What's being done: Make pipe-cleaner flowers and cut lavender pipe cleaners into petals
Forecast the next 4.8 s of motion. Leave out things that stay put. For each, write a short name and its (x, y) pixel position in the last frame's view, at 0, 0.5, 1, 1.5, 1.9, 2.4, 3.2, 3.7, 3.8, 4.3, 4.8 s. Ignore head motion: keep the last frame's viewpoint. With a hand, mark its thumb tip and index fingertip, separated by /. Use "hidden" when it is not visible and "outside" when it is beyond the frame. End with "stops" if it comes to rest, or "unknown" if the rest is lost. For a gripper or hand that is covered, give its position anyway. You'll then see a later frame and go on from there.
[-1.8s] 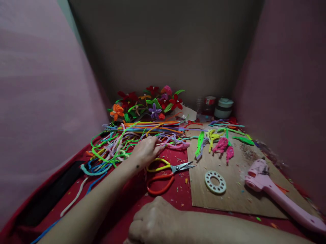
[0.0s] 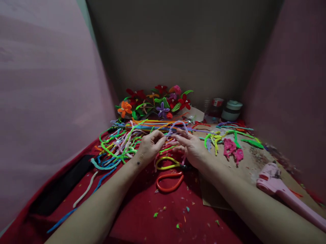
long lavender pipe cleaner: (177, 123) (192, 130) (193, 139) (184, 139) (179, 143) (175, 144) (192, 187) (197, 196) (199, 184) (217, 172) (219, 164)
red and yellow handled scissors: (174, 171) (174, 171) (174, 171) (174, 171) (174, 171) (174, 171) (174, 171) (174, 171) (174, 171) (178, 174) (166, 148)
left hand: (166, 138)/(164, 142) (170, 148)/(166, 154) (169, 143)/(169, 146) (158, 131)/(156, 132) (148, 125)/(144, 130) (146, 125)/(141, 128) (158, 132)/(152, 134) (169, 141)/(166, 141) (165, 138)/(164, 138) (170, 180)/(173, 179) (176, 157)/(170, 156)
right hand: (176, 136)/(177, 130) (202, 118)/(201, 121) (224, 116)/(220, 119) (214, 125)/(212, 124) (203, 134)/(201, 131) (207, 127)/(204, 128) (234, 121)/(217, 122) (174, 163)/(177, 167) (179, 160)/(180, 164) (203, 144)/(198, 140) (213, 137)/(209, 136)

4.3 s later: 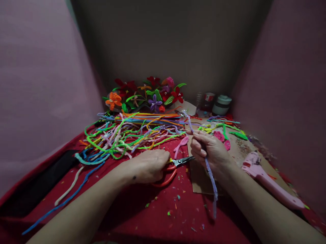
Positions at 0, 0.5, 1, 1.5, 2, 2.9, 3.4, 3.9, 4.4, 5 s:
long lavender pipe cleaner: (206, 161) (209, 154) (203, 156) (194, 155) (186, 152) (180, 150) (179, 150) stops
red and yellow handled scissors: (169, 166) (159, 141) (172, 144) (173, 146) (176, 149) (175, 149) stops
left hand: (161, 172)/(165, 171) (167, 149)/(161, 148) (164, 151)/(165, 149) (163, 154)/(165, 152) (168, 161)/(170, 157) (168, 159)/(167, 156) (170, 160)/(168, 158) (170, 159)/(168, 159) (168, 162)/(168, 159) (167, 163)/(168, 159)
right hand: (195, 135)/(190, 132) (204, 129)/(200, 128) (195, 136)/(192, 137) (192, 137)/(188, 137) (190, 141)/(188, 141) (186, 142)/(187, 142) (186, 142)/(184, 141) (185, 142)/(184, 140) (185, 144)/(184, 143) (188, 144)/(187, 143)

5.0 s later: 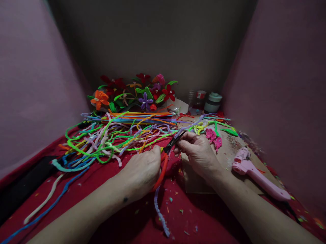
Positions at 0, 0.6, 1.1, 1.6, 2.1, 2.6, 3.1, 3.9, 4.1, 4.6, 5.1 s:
long lavender pipe cleaner: (169, 152) (168, 152) (168, 153) (169, 153) (169, 153) (169, 152) (169, 153) (169, 154) (167, 155) (167, 154) (170, 160)
left hand: (158, 165)/(159, 161) (160, 165)/(159, 163) (165, 165)/(163, 163) (163, 167)/(162, 163) (164, 167)/(163, 163) (162, 165)/(161, 162) (160, 164)/(161, 163) (159, 167)/(161, 164) (158, 164)/(159, 162) (157, 164)/(159, 165) (152, 161)/(156, 159)
right hand: (179, 144)/(178, 143) (179, 141)/(179, 140) (178, 142)/(178, 142) (179, 143)/(179, 141) (179, 143)/(179, 141) (179, 142)/(179, 140) (179, 142)/(179, 139) (179, 143)/(178, 139) (184, 138)/(185, 133) (190, 132)/(187, 133) (193, 127)/(193, 131)

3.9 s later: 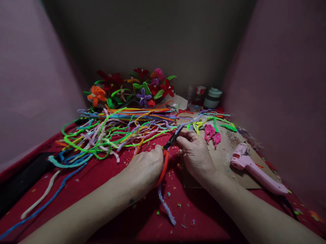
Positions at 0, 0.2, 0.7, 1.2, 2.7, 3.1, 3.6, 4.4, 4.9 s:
long lavender pipe cleaner: (167, 149) (165, 150) (165, 150) (168, 156) (159, 162) (165, 149) (164, 151) (164, 147) (164, 148)
red and yellow handled scissors: (165, 148) (164, 148) (164, 149) (162, 145) (152, 131) (164, 150) stops
left hand: (157, 162)/(159, 160) (155, 160)/(157, 158) (155, 160)/(157, 161) (150, 156)/(154, 155) (155, 145)/(151, 143) (156, 163)/(156, 160) (158, 160)/(157, 155) (151, 158)/(155, 155) (151, 160)/(155, 158)
right hand: (176, 139)/(176, 135) (182, 133)/(184, 128) (188, 127)/(185, 128) (191, 122)/(191, 127) (181, 130)/(180, 135) (185, 127)/(187, 133) (188, 125)/(189, 131) (186, 127)/(188, 132) (187, 128)/(187, 134)

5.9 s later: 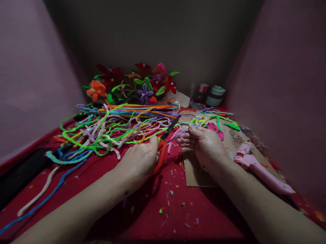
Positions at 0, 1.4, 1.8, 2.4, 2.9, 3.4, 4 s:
long lavender pipe cleaner: (168, 142) (153, 161) (157, 159) (165, 151) (165, 152) (163, 153) (158, 157)
red and yellow handled scissors: (162, 140) (155, 131) (153, 129) (163, 143) (163, 143) (163, 144) (153, 128)
left hand: (152, 151)/(155, 148) (167, 151)/(165, 141) (165, 142)/(156, 140) (152, 154)/(154, 152) (153, 152)/(154, 153) (156, 153)/(157, 153) (166, 139)/(161, 139)
right hand: (188, 126)/(186, 133) (174, 139)/(174, 139) (178, 132)/(179, 135) (188, 125)/(189, 128) (187, 126)/(189, 128) (187, 127)/(190, 129) (179, 132)/(179, 135)

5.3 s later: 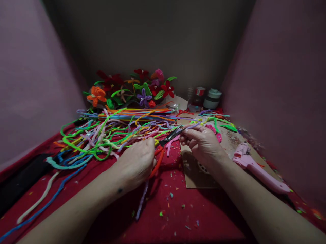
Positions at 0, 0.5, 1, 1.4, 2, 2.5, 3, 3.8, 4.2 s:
long lavender pipe cleaner: (160, 149) (160, 150) (160, 150) (161, 152) (160, 163) (161, 169) (154, 165) (174, 151) (174, 165)
red and yellow handled scissors: (160, 145) (160, 146) (161, 148) (162, 149) (158, 138) (161, 143) (158, 137) (156, 152) hidden
left hand: (152, 155)/(152, 155) (151, 156)/(152, 156) (156, 156)/(154, 159) (155, 158)/(156, 156) (171, 151)/(158, 150) (174, 159)/(167, 154) (168, 155)/(159, 155) (154, 155)/(147, 157) (168, 141)/(170, 146)
right hand: (184, 131)/(186, 130) (184, 132)/(186, 130) (184, 134)/(187, 132) (184, 135)/(187, 132) (182, 136)/(184, 130) (174, 141)/(175, 140) (182, 129)/(179, 125) (185, 127)/(183, 133) (164, 153)/(171, 165)

